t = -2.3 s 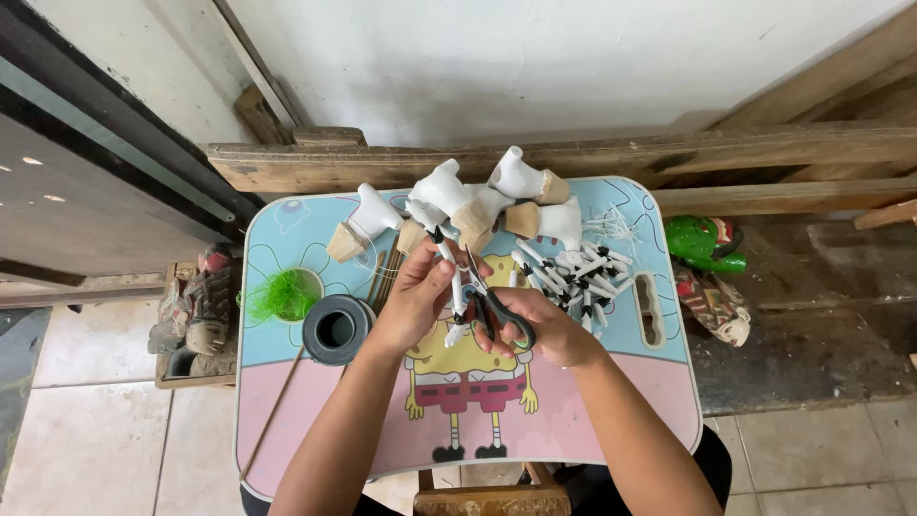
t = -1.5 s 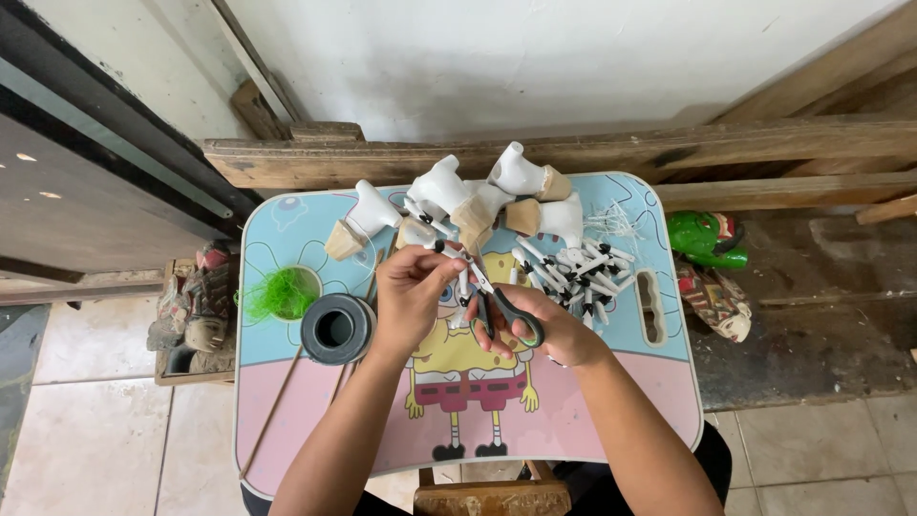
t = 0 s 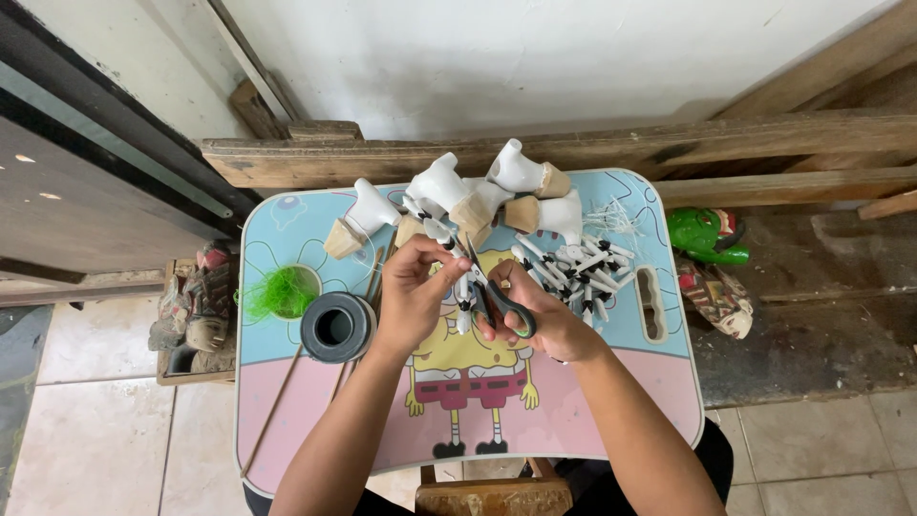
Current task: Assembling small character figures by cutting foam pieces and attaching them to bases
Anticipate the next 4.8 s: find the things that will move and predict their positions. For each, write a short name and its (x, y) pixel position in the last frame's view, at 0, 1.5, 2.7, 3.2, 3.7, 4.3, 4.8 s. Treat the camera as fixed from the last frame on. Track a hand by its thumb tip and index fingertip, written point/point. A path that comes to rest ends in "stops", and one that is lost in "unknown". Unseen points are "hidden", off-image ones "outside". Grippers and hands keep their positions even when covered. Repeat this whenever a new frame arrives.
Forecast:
black-handled scissors: (489, 291) (479, 334) (468, 348) stops
jointed white and black puppet arm: (458, 265) (435, 241) (469, 265) (459, 260) (456, 262) (458, 263) (470, 274)
left hand: (465, 264)/(453, 255) (441, 236)/(439, 236) (487, 262)/(487, 254) (465, 254)/(464, 246) (460, 250)/(458, 246) (466, 253)/(466, 250) (477, 279)/(478, 274)
right hand: (504, 319)/(490, 290) (487, 348)/(479, 325) (500, 280)/(495, 239) (488, 280)/(483, 272) (468, 287)/(471, 285) (498, 269)/(498, 262) (506, 262)/(502, 253)

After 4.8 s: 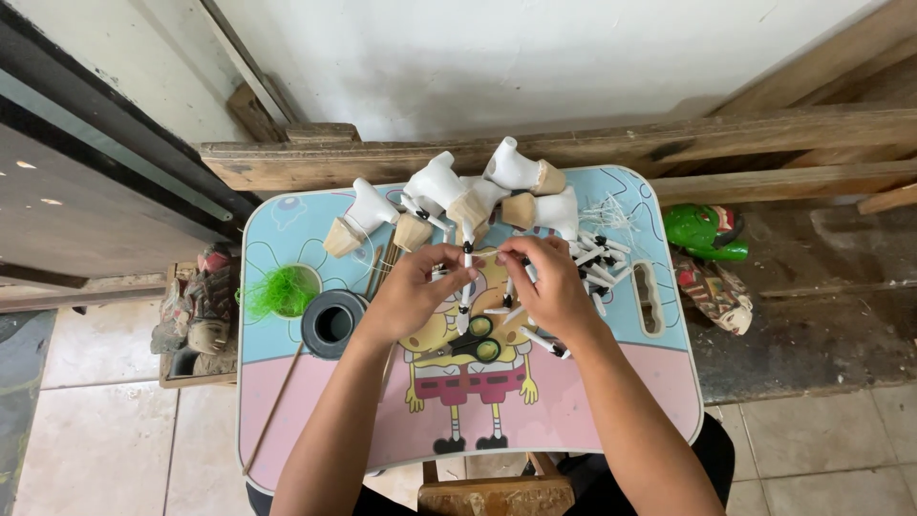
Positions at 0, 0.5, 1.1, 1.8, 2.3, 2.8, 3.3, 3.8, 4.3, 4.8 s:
white puppet torso with wooden base: (446, 189) (446, 189) (446, 189) (446, 189) (446, 189) (444, 189) (450, 183) (465, 173) (458, 182) (427, 199)
jointed white and black puppet arm: (467, 269) (447, 254) (446, 250) (433, 237) (414, 233) (433, 233) (435, 237) (418, 241) (432, 235) (449, 244)
thin white string offcut: (487, 254) (506, 232) (589, 214) hidden hidden hidden hidden hidden hidden hidden
left hand: (473, 274)/(474, 270) (450, 251)/(447, 251) (455, 243)/(453, 244) (442, 240)/(433, 225) (414, 220)/(400, 217) (438, 229)/(427, 222) (440, 232)/(433, 225) (425, 232)/(420, 225) (448, 243)/(440, 235) (454, 250)/(447, 240)
right hand: (503, 258)/(498, 249) (540, 232)/(537, 225) (599, 214)/(591, 206) (581, 222)/(578, 209) (509, 244)/(517, 219) (465, 228)/(483, 198) (465, 220)/(485, 190) (486, 217)/(503, 179) (465, 233)/(483, 198) (439, 253)/(459, 223)

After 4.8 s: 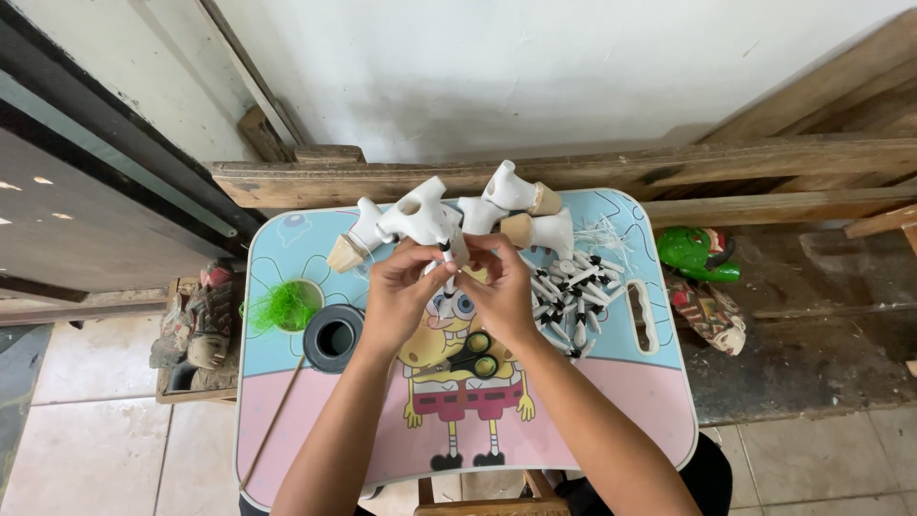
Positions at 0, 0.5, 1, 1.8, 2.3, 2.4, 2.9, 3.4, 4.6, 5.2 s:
white puppet torso with wooden base: (428, 219) (427, 222) (438, 228) (444, 234) (452, 240) (452, 239) (461, 250) (461, 252) (477, 269) (490, 279)
jointed white and black puppet arm: (449, 262) (450, 262) (461, 264) (492, 246) (494, 244) (495, 243) (507, 261) (507, 261) (530, 263) (550, 261)
second jointed white and black puppet arm: hidden hidden hidden (397, 232) (409, 236) (409, 235) (418, 245) (418, 246) (434, 254) (446, 263)
left hand: (453, 268)/(447, 259) (452, 267)/(444, 259) (467, 276)/(461, 265) (461, 284)/(440, 283) (470, 295)/(451, 292) (469, 295)/(451, 292) (471, 302)/(456, 298) (474, 301)/(460, 300) (476, 317)/(470, 316) (426, 269)/(449, 242)
right hand: (439, 271)/(459, 243) (474, 260)/(464, 236) (454, 274)/(452, 258) (495, 244)/(496, 216) (494, 247)/(498, 207) (496, 249)/(500, 208) (499, 241)/(503, 223) (501, 239)/(505, 224) (490, 265)/(494, 243) (521, 257)/(515, 253)

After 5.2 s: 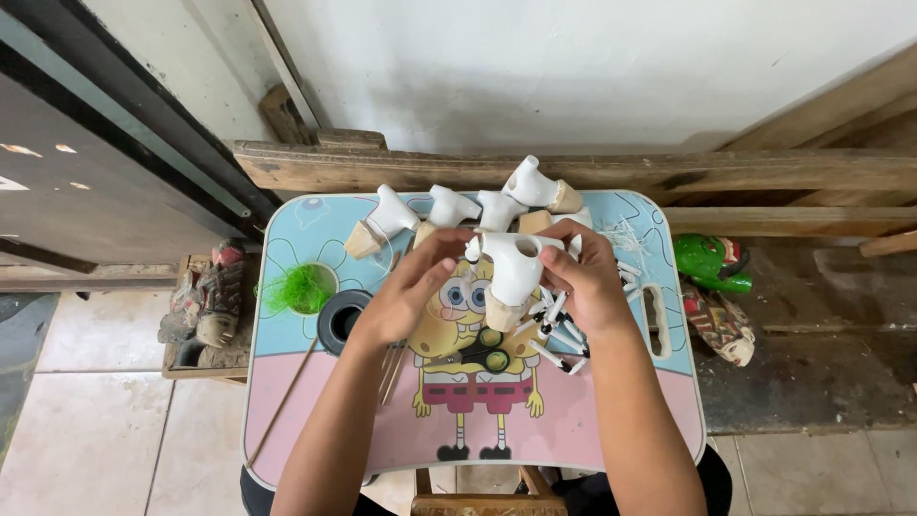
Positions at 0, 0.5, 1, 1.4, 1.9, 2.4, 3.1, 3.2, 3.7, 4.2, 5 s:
white puppet torso with wooden base: (512, 272) (503, 294) (494, 304) (493, 303) (494, 307) stops
jointed white and black puppet arm: (572, 258) (557, 263) (536, 271) (533, 268) (543, 266) (499, 254) (482, 262) stops
second jointed white and black puppet arm: (471, 254) (459, 323) (463, 334) (447, 329) (451, 335) stops
left hand: (451, 258)/(473, 233) (470, 309)/(467, 310) (459, 303)/(458, 295) (454, 292)/(450, 276) (459, 282)/(456, 262) (489, 268)/(487, 242) (486, 259)/(481, 249) stops
right hand: (544, 253)/(537, 248) (517, 265)/(518, 265) (504, 275)/(506, 284) (508, 275)/(506, 278) (521, 272)/(519, 271) (502, 273)/(490, 222) (594, 249)/(605, 244) (585, 252)/(596, 247) (600, 257)/(598, 252) stops

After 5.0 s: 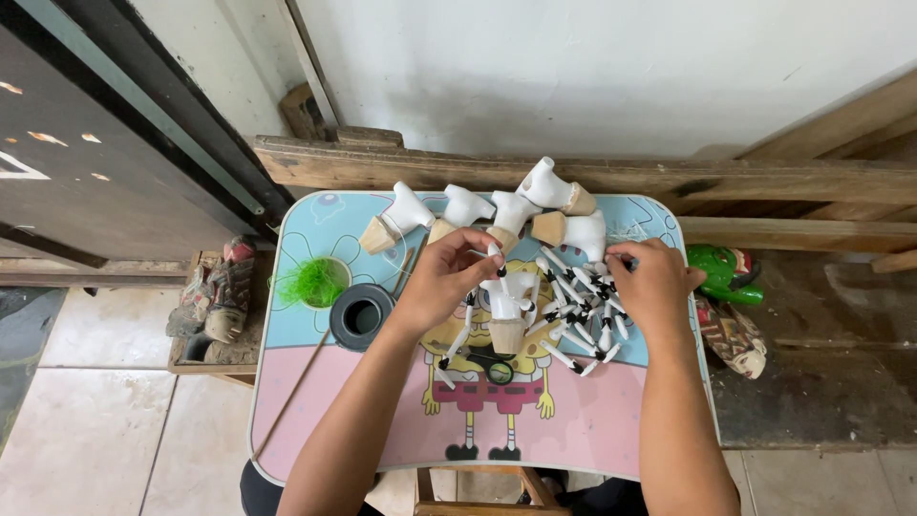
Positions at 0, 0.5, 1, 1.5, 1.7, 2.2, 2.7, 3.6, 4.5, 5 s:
jointed white and black puppet arm: (497, 261) (498, 262) (505, 268) (516, 283) stops
short white string piece: hidden (619, 236) (533, 262) (534, 265) (540, 265) (523, 279) (530, 271) (524, 278) stops
left hand: (499, 261)/(499, 247) (499, 262)/(500, 248) (511, 268)/(510, 252) (530, 292)/(525, 274) (532, 296)/(529, 277) (522, 285)/(521, 271) (523, 289)/(522, 274) (524, 285)/(523, 268) (521, 293)/(521, 276) (522, 294)/(522, 277)
right hand: (611, 259)/(609, 255) (630, 237)/(627, 225) (552, 265)/(551, 253) (546, 269)/(550, 260) (553, 267)/(556, 257) (518, 289)/(517, 276) (544, 273)/(542, 264) (524, 282)/(524, 274) (524, 292)/(520, 282) (521, 292)/(520, 283)

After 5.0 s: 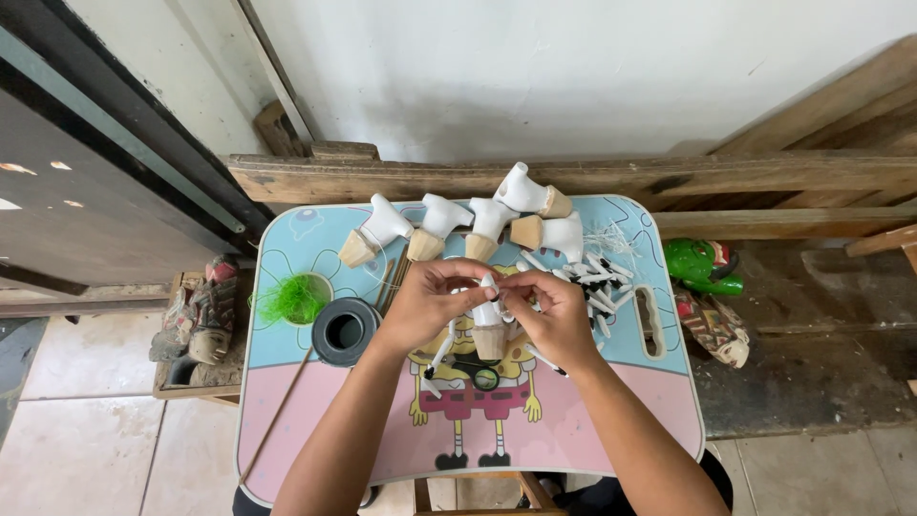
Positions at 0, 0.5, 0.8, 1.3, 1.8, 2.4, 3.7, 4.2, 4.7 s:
short white string piece: (499, 290) (501, 288) (501, 289) (507, 285) (505, 285) (507, 283) (504, 287) (515, 268) (510, 285)
right hand: (497, 297)/(495, 288) (504, 297)/(503, 267) (504, 298)/(499, 278) (517, 287)/(508, 277) (511, 290)/(507, 276) (511, 289)/(513, 272) (511, 292)/(506, 278) (532, 276)/(526, 264) (521, 281)/(524, 268)

